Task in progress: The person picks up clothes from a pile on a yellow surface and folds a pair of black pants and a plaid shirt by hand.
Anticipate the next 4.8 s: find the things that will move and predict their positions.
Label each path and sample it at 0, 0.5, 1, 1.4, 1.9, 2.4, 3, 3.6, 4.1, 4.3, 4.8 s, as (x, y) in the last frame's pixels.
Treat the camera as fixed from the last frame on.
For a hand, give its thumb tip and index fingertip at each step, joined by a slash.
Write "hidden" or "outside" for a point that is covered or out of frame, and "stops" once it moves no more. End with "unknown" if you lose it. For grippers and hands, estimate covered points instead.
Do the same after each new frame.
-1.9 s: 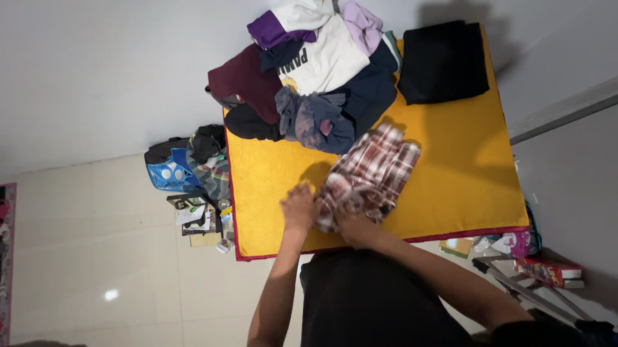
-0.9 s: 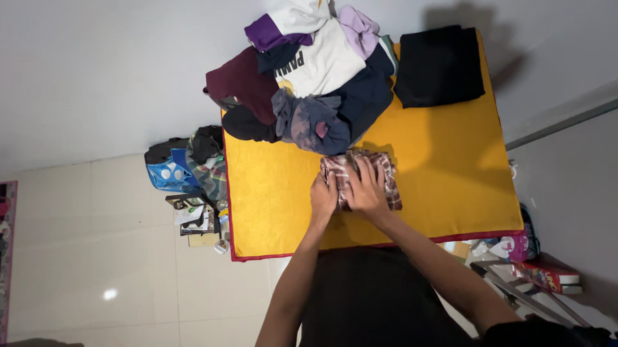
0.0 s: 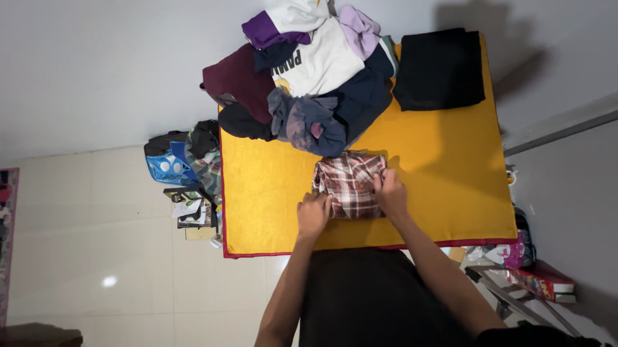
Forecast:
red and white plaid shirt: (351, 185) (354, 185) (356, 183) (357, 184) (433, 109) (441, 67) (450, 60) (440, 67) stops
faded navy graphic T-shirt: (307, 122) (307, 122) (307, 122) (307, 122) (307, 122) (307, 122) (310, 121) (334, 176) (314, 199) (323, 202) (314, 215)
left hand: (331, 198)/(325, 200) (336, 194)/(331, 178) (335, 190)/(317, 171) (334, 188)/(319, 181) (393, 128)/(377, 105) (380, 166)/(380, 154) (320, 161)/(308, 165) (316, 187)/(325, 191) (324, 169)/(309, 153) (329, 177)/(318, 160) (323, 198)/(321, 184)
right hand: (376, 177)/(386, 172) (374, 179)/(377, 164) (360, 187)/(361, 167) (371, 183)/(391, 160) (436, 126)/(450, 111) (448, 70)/(470, 48) (405, 111)/(423, 85) (358, 162)/(346, 161) (326, 207)/(326, 209) (339, 178)/(344, 175) (342, 181)/(339, 185)

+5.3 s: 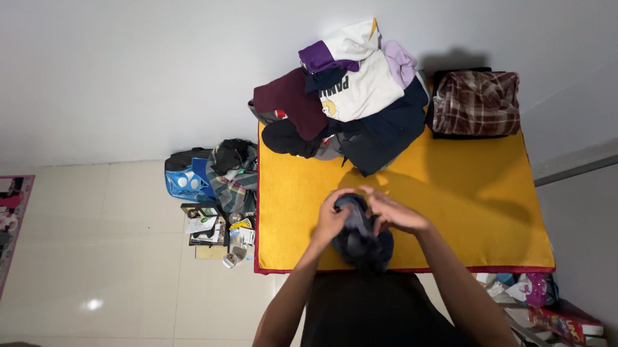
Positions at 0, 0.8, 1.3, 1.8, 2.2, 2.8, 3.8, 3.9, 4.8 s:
faded navy graphic T-shirt: (361, 231) (364, 232) (365, 222) (359, 209) (361, 175) (371, 200) (366, 205) (365, 205) (383, 181)
left hand: (349, 204)/(350, 191) (358, 212)/(359, 192) (348, 178)/(354, 178) (317, 163)/(317, 164) (231, 146)/(236, 139) (310, 227)/(303, 232) (284, 188)/(281, 190) (286, 191)/(282, 192) (281, 189)/(279, 176)
right hand: (375, 196)/(363, 193) (368, 198)/(365, 193) (374, 183)/(371, 174) (382, 183)/(377, 176) (506, 134)/(501, 124) (462, 194)/(451, 202) (441, 176)/(436, 176) (432, 183)/(434, 183) (494, 180)/(494, 169)

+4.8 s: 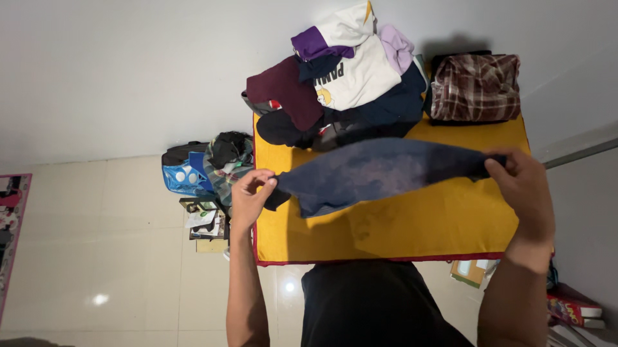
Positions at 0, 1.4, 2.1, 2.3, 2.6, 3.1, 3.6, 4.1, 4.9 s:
faded navy graphic T-shirt: (377, 172) (373, 210) (388, 221) (379, 210) (368, 190) (375, 191) (390, 181) (384, 188) (402, 204)
left hand: (276, 184)/(274, 172) (323, 206)/(327, 194) (365, 216)/(364, 195) (335, 186)/(346, 179) (314, 179)/(326, 183) (325, 209)/(314, 193) (351, 200)/(351, 185) (333, 177)/(326, 190) (354, 217)/(353, 208)
right hand: (490, 165)/(490, 154) (395, 184)/(399, 173) (398, 196)/(386, 177) (395, 213)/(386, 191) (410, 187)/(402, 194) (443, 177)/(444, 168) (372, 200)/(369, 201) (382, 203)/(388, 205) (465, 268)/(449, 262)

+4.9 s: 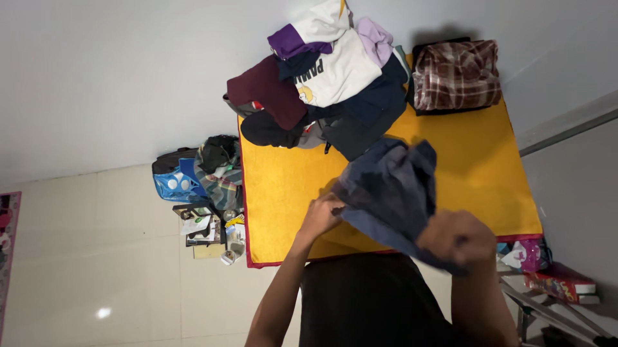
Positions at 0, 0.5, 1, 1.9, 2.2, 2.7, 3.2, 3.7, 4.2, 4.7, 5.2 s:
faded navy graphic T-shirt: (391, 198) (387, 209) (381, 214) (382, 205) (389, 206) (400, 206) stops
left hand: (346, 214)/(344, 205) (353, 227)/(356, 221) (337, 194)/(329, 188) (330, 165)/(328, 161) (348, 180)/(356, 178) (359, 186)/(356, 178) (354, 170)/(357, 170) (365, 178)/(366, 173) (369, 181)/(370, 175) stops
right hand: (453, 258)/(438, 253) (383, 226)/(383, 224) (369, 228)/(369, 228) (391, 197)/(390, 194) (375, 193)/(374, 189) (370, 177)/(368, 172) (372, 188)/(372, 178) (375, 179)/(374, 173) (378, 174)/(384, 170) (376, 175)/(377, 160) (375, 174)/(375, 170)

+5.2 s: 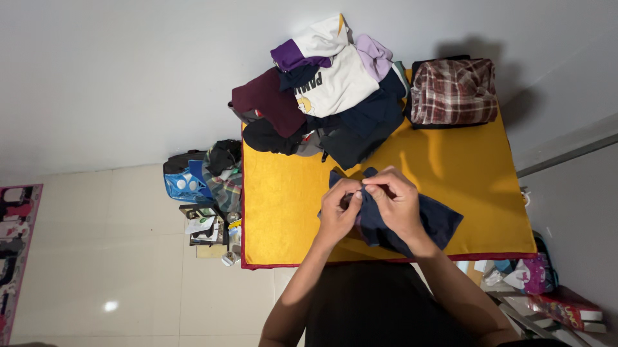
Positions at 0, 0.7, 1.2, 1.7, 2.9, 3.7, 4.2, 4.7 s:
faded navy graphic T-shirt: (388, 216) (391, 203) (398, 196) (367, 179) (389, 187) (333, 212) (332, 211) (347, 217)
left hand: (360, 193)/(361, 190) (354, 194)/(359, 194) (369, 195)/(363, 182) (319, 163)/(304, 158) (321, 230)/(327, 211) (259, 240)/(247, 234) (314, 205)/(316, 180) (318, 202)/(317, 185)
right hand: (366, 186)/(366, 182) (401, 159)/(402, 159) (427, 156)/(429, 148) (418, 126)/(416, 112) (350, 137)/(346, 130) (420, 202)/(429, 189) (398, 205)/(412, 196) (431, 215)/(441, 211)

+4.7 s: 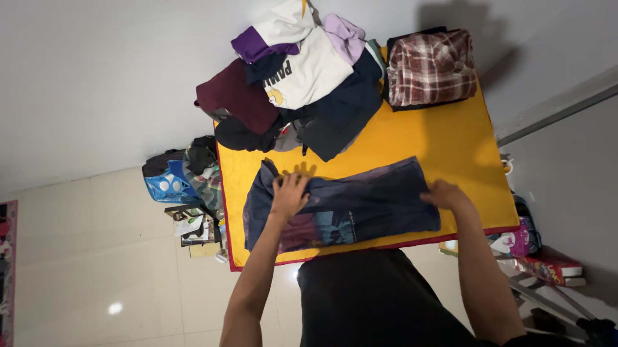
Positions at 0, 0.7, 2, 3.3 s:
faded navy graphic T-shirt: (338, 207) (342, 206) (347, 198) (354, 209)
left hand: (307, 196)/(303, 179) (300, 184)/(297, 180) (275, 223)/(250, 212) (288, 180)/(286, 172)
right hand: (422, 195)/(431, 190) (411, 165)/(415, 155) (429, 197)/(447, 183) (433, 165)/(435, 158)

